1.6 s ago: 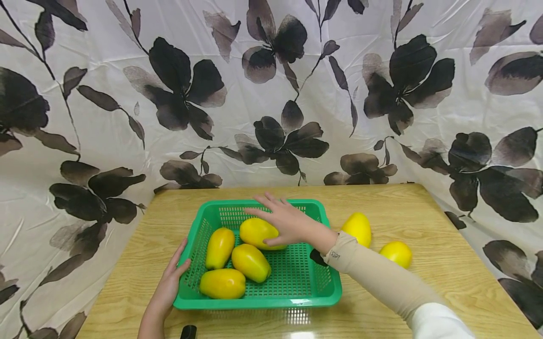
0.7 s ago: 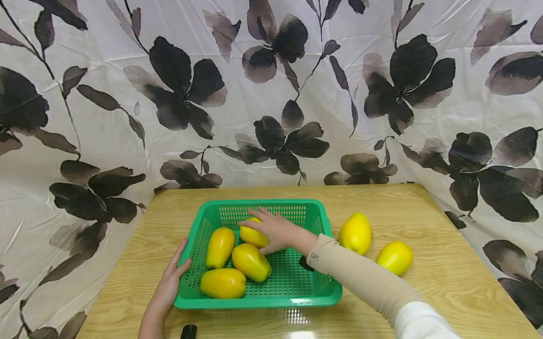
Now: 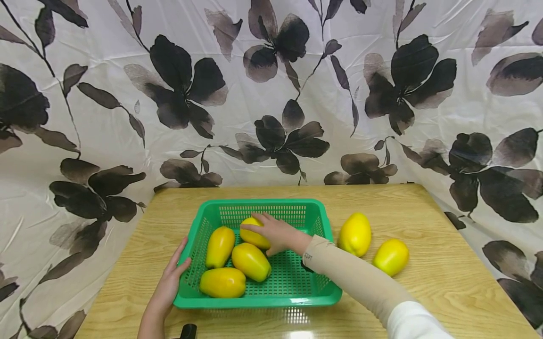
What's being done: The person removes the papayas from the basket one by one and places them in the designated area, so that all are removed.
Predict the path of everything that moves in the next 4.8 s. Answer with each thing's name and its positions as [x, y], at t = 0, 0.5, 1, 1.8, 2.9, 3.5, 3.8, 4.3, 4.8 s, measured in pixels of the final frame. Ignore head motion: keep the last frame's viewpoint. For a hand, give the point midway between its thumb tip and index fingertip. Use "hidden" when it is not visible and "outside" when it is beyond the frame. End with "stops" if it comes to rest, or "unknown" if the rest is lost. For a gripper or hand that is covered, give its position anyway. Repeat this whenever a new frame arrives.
large yellow papaya: [262, 234] [261, 234] [260, 233] [261, 233] [260, 226] [263, 225] [269, 225] [282, 222] [301, 213]
right hand: [246, 239] [244, 242] [246, 240] [247, 238] [248, 233] [252, 233] [259, 231] [272, 229] [289, 220]

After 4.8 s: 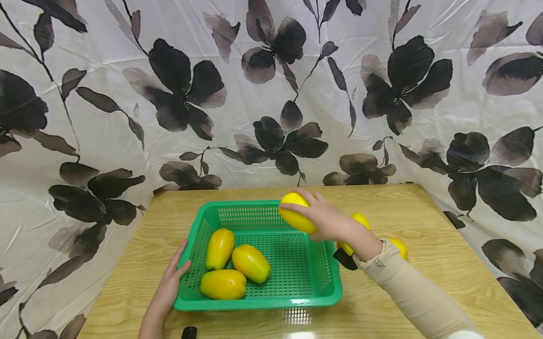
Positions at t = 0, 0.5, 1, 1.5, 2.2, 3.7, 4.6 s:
large yellow papaya: [300, 214] [329, 208] [355, 209] [382, 217] [407, 235] [404, 254] [403, 255]
right hand: [289, 220] [315, 212] [339, 211] [365, 219] [388, 231] [385, 251] [383, 252]

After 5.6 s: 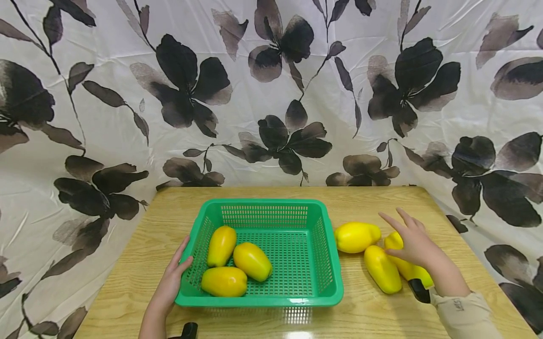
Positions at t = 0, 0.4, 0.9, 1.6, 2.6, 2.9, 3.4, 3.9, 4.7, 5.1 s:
right hand: [372, 230] [348, 217] [320, 209] [276, 209] [241, 245] [238, 255] [235, 265] [231, 272] [236, 276] [237, 274]

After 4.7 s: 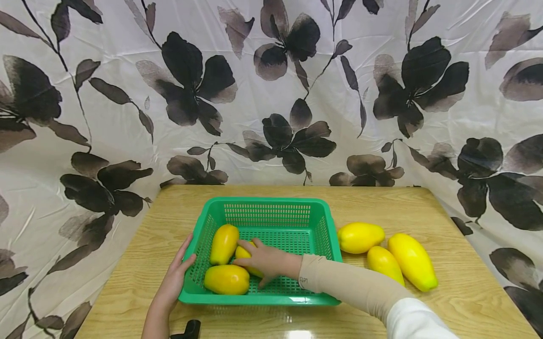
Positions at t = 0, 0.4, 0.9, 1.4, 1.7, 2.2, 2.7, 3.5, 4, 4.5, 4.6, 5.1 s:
yellow-green papaya: [253, 260] [252, 260] [252, 259] [253, 256] [253, 249] [260, 231] [277, 221] [323, 220] [346, 224] [359, 234] [360, 236] [363, 251]
right hand: [239, 274] [240, 273] [240, 272] [242, 269] [243, 260] [250, 243] [266, 232] [308, 230] [330, 231] [343, 239] [344, 241] [346, 255]

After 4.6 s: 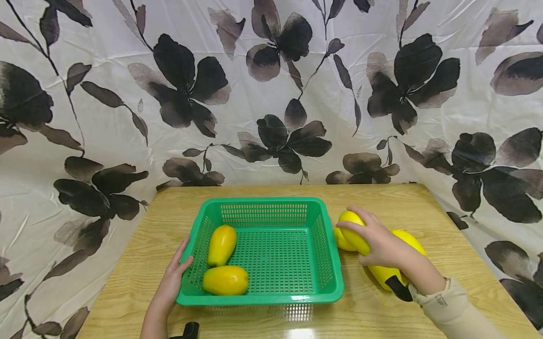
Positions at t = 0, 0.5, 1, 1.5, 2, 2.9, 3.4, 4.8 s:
yellow-green papaya: [356, 234] [359, 249] [355, 260] [354, 268] [353, 272] [353, 273] [354, 280] [353, 281]
right hand: [340, 239] [343, 253] [340, 264] [339, 273] [337, 277] [334, 279] [334, 275] [301, 240]

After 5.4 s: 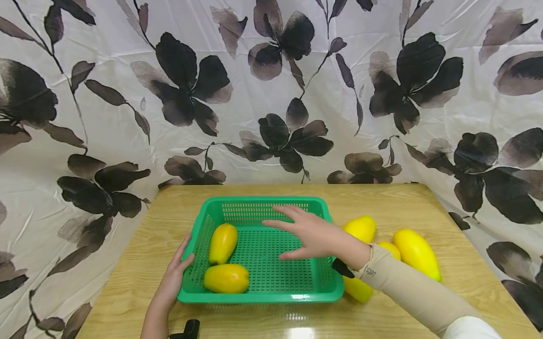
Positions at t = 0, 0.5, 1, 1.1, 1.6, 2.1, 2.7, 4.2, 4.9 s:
golden yellow papaya: [227, 279] [227, 279] [227, 279] [227, 279] [227, 279] [226, 279] [226, 279] [229, 277] [251, 251]
right hand: [264, 239] [238, 246] [220, 269] [219, 272] [217, 283] [216, 286] [215, 284] [220, 286] [243, 260]

